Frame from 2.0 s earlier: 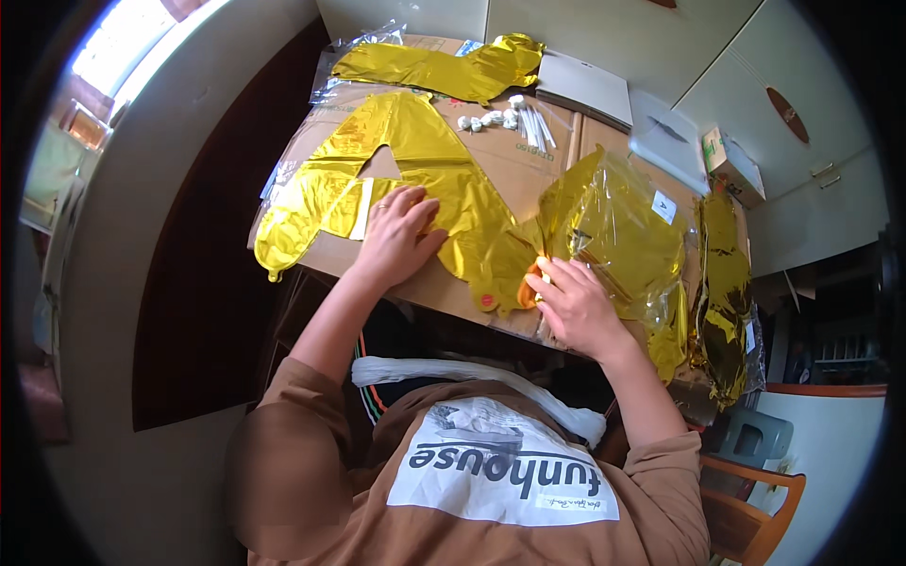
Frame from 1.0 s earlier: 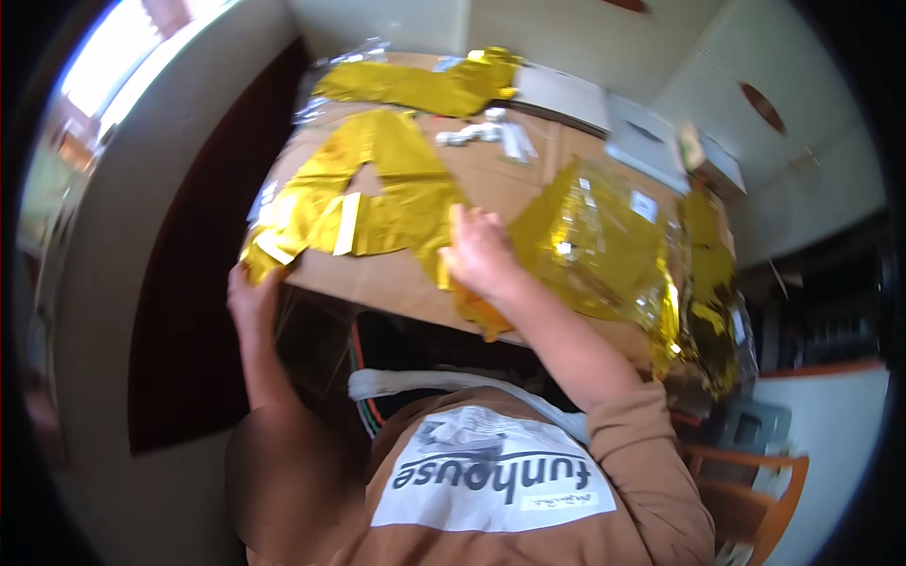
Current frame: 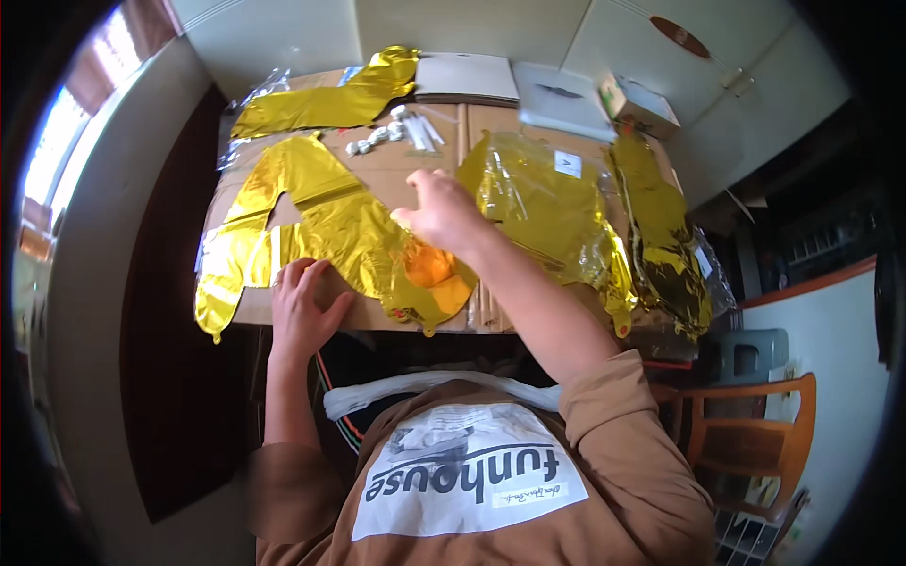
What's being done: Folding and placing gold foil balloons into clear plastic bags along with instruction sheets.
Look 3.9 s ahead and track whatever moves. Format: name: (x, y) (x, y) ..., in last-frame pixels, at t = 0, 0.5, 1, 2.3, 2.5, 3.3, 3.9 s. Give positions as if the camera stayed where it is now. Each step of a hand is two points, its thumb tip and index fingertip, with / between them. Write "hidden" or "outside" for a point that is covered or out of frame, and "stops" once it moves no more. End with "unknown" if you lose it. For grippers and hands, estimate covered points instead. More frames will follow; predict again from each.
clear plastic bag with A label: (545, 209) (550, 211) (543, 208) (552, 212) (548, 211) (590, 178) (521, 236)
bundle of gold foil letter A balloons: (545, 216) (547, 220) (546, 217) (554, 220) (551, 218) (600, 195) (525, 240)
left hand: (344, 295)/(325, 264) (521, 253)/(519, 226) (558, 246)/(550, 208) (566, 247)/(552, 208) (565, 247)/(550, 205) (529, 184)/(492, 143) (484, 176)/(464, 169)
right hand: (404, 218)/(421, 183) (604, 197)/(611, 194) (597, 171)/(602, 168) (609, 147)/(606, 145) (584, 150)/(587, 152) (644, 107)/(636, 120) (628, 236)/(623, 244)

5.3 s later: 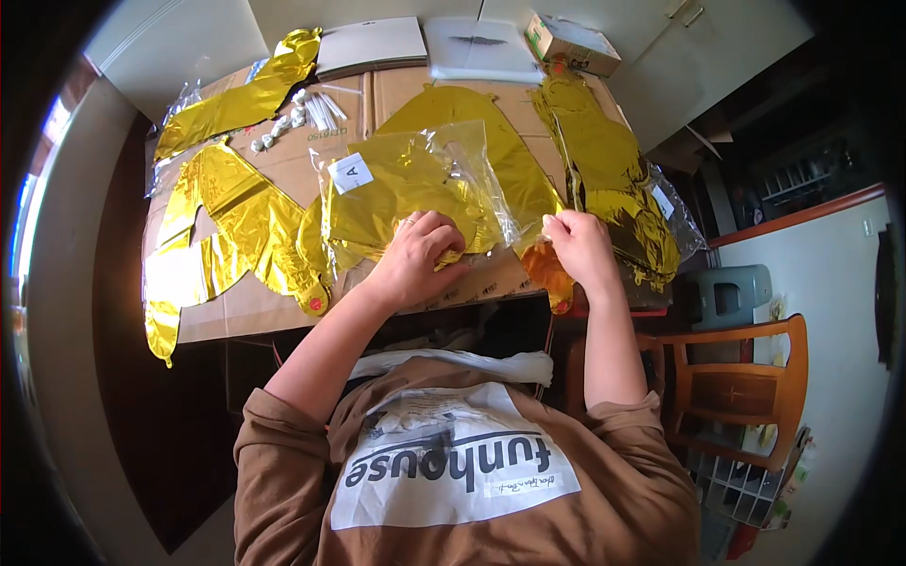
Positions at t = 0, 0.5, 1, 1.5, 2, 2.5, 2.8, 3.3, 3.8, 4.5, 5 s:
clear plastic bag with A label: (418, 198) (414, 194) (419, 192) (432, 198) (424, 190) (412, 189) (407, 188) (390, 190) (363, 176) (320, 257) (260, 348)
bundle of gold foil letter A balloons: (411, 205) (410, 204) (412, 202) (420, 205) (419, 203) (413, 202) (408, 203) (393, 193) (374, 180) (372, 250) (532, 163)
left hand: (461, 265)/(459, 248) (451, 227)/(439, 207) (451, 230)/(448, 202) (442, 215)/(443, 203) (435, 206)/(439, 192) (430, 203)/(436, 185) (429, 201)/(435, 183) (328, 182)/(304, 162) (285, 187)/(303, 174) (233, 244)/(240, 243) (156, 355)/(162, 354)
right hand: (549, 211)/(556, 221) (493, 171)/(506, 174) (468, 150)/(483, 131) (544, 149)/(550, 156) (494, 190)/(505, 187) (437, 192)/(460, 195) (435, 188)/(445, 193) (431, 195)/(423, 178) (455, 171)/(457, 144) (512, 230)/(500, 220) (613, 188)/(602, 167)

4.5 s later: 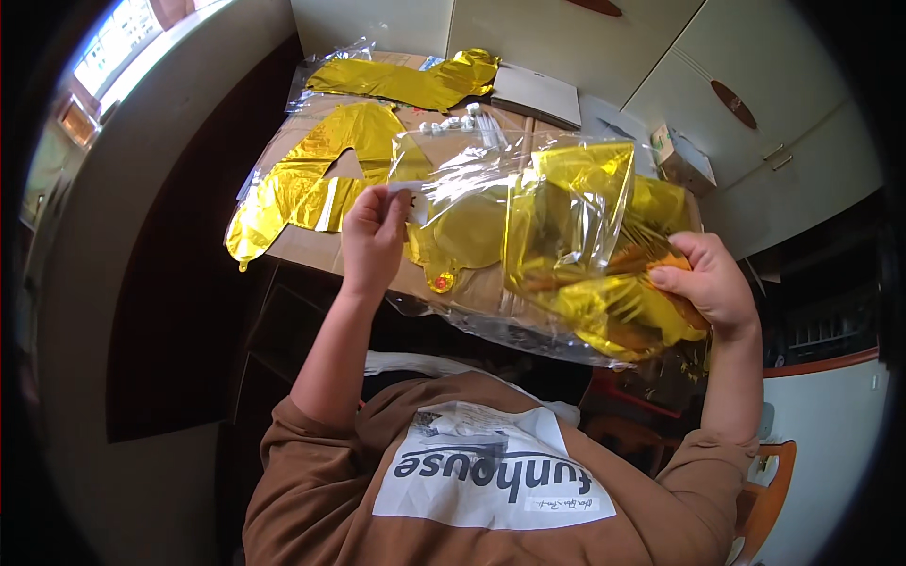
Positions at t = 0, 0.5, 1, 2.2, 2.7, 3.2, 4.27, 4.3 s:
gold foil letter A balloon stack: (347, 177) (347, 177) (347, 177) (359, 115) (578, 73) (652, 124) (604, 154) (604, 154)
clear plastic bag with A label: (503, 241) (370, 294) (189, 311) (239, 285) (332, 219) (332, 212) (322, 197) (322, 197)
bundle of gold foil letter A balloons: (602, 248) (668, 243) (585, 251) (577, 228) stops
left hand: (406, 193)/(408, 195) (251, 247)/(256, 250) (154, 322)/(157, 321) (171, 262)/(175, 263) (268, 169)/(254, 154) (323, 191)/(309, 168) (475, 217)/(483, 195) (475, 220)/(482, 197)
right hand: (655, 278)/(647, 270) (700, 280)/(696, 264) (621, 265)/(633, 267) (348, 32)/(353, 49) outside (736, 34)/(734, 36) (534, 134)/(547, 122) (536, 143)/(550, 122)

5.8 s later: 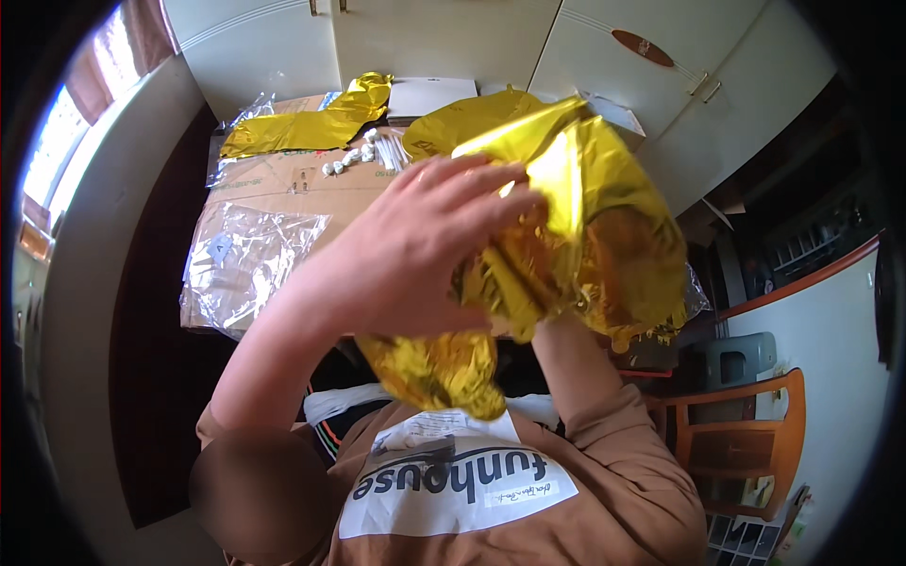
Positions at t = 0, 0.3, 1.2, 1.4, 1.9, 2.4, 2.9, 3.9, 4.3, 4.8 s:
gold foil letter A balloon stack: (481, 120) (481, 120) (481, 120) (481, 120) (481, 120) (481, 120) (481, 120) (495, 116) (513, 118) (535, 63)
bundle of gold foil letter A balloons: (566, 233) (466, 306) (227, 398) (211, 382) (232, 263) (280, 249) (285, 240) (243, 247) stops
left hand: (477, 297)/(539, 185) (400, 352)/(432, 297) (132, 384)/(141, 385) (130, 358)/(141, 363) (172, 204)/(175, 211) (239, 202)/(233, 202) (221, 221)/(224, 200) (418, 131)/(393, 119) (437, 126)/(425, 124) (512, 25)/(514, 20)
right hand: (523, 207)/(468, 186) (474, 247)/(414, 234) (382, 443)/(358, 433) (331, 427)/(317, 420) (300, 300)/(290, 290) (344, 261)/(338, 255) (343, 259)/(338, 246) (551, 148)/(564, 141) (552, 157)/(564, 145) (570, 101)/(574, 98)

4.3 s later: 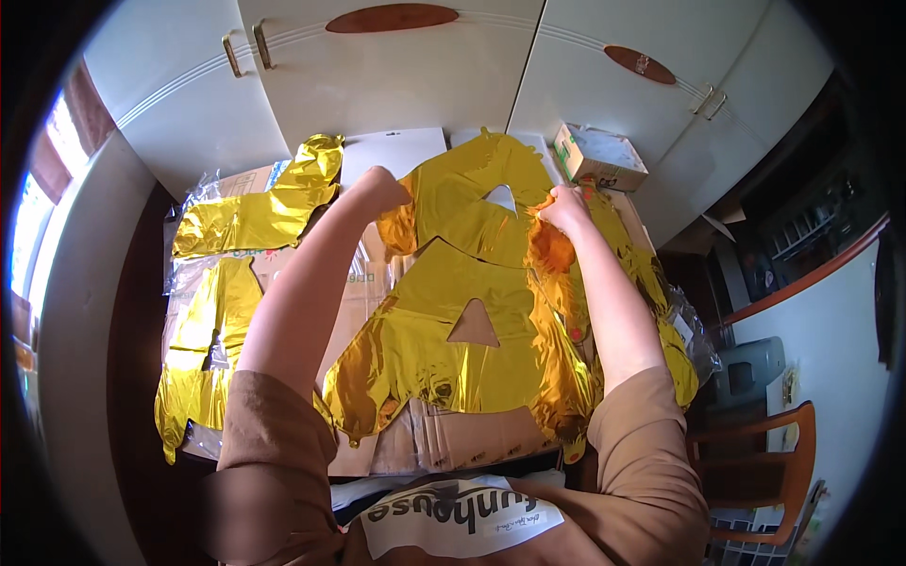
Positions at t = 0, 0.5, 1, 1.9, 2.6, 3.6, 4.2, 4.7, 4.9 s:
gold foil letter A balloon stack: (493, 207) (505, 138) (161, 279) (245, 353) (248, 359) (244, 358) (232, 342) (181, 415) (183, 420)
left hand: (402, 199)/(388, 196) (480, 76)/(482, 67) unknown
right hand: (542, 212)/(554, 194) (562, 150)/(564, 138) outside (251, 257)/(254, 245) (250, 258)/(261, 247) (245, 256)/(256, 240) (256, 212)/(263, 214) (244, 227)/(257, 209) (163, 278)/(171, 255)

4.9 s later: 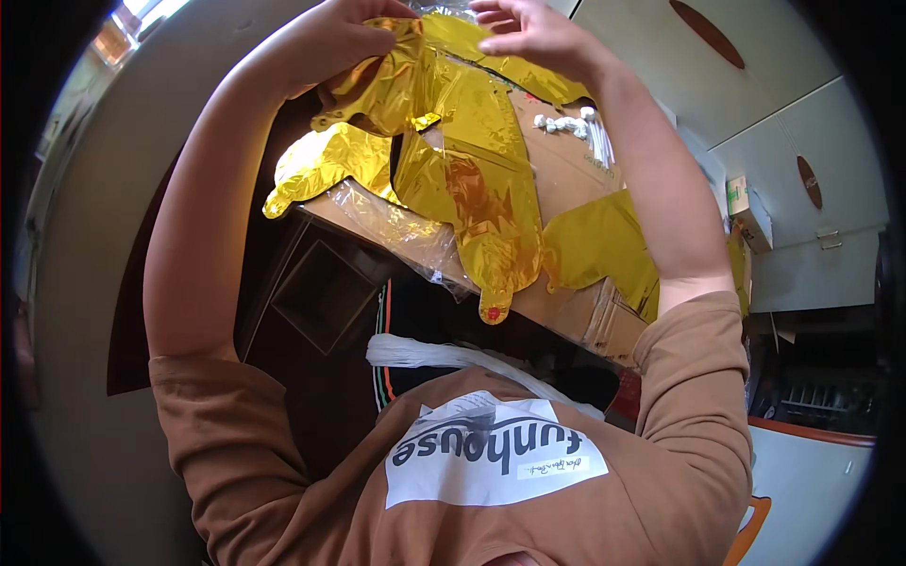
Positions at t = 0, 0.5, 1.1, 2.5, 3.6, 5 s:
gold foil letter A balloon stack: (450, 149) (502, 193) (499, 157) (443, 155) stops
left hand: (391, 45)/(407, 35) (523, 117)/(537, 88) (400, 75)/(432, 86) (400, 148)/(397, 139) (368, 151)/(367, 149) (285, 212)/(272, 181)
right hand: (480, 30)/(484, 23) (494, 62)/(502, 87) (523, 39)/(513, 48) (559, 170)/(557, 169) (528, 199)/(530, 199) (521, 199)/(526, 199)

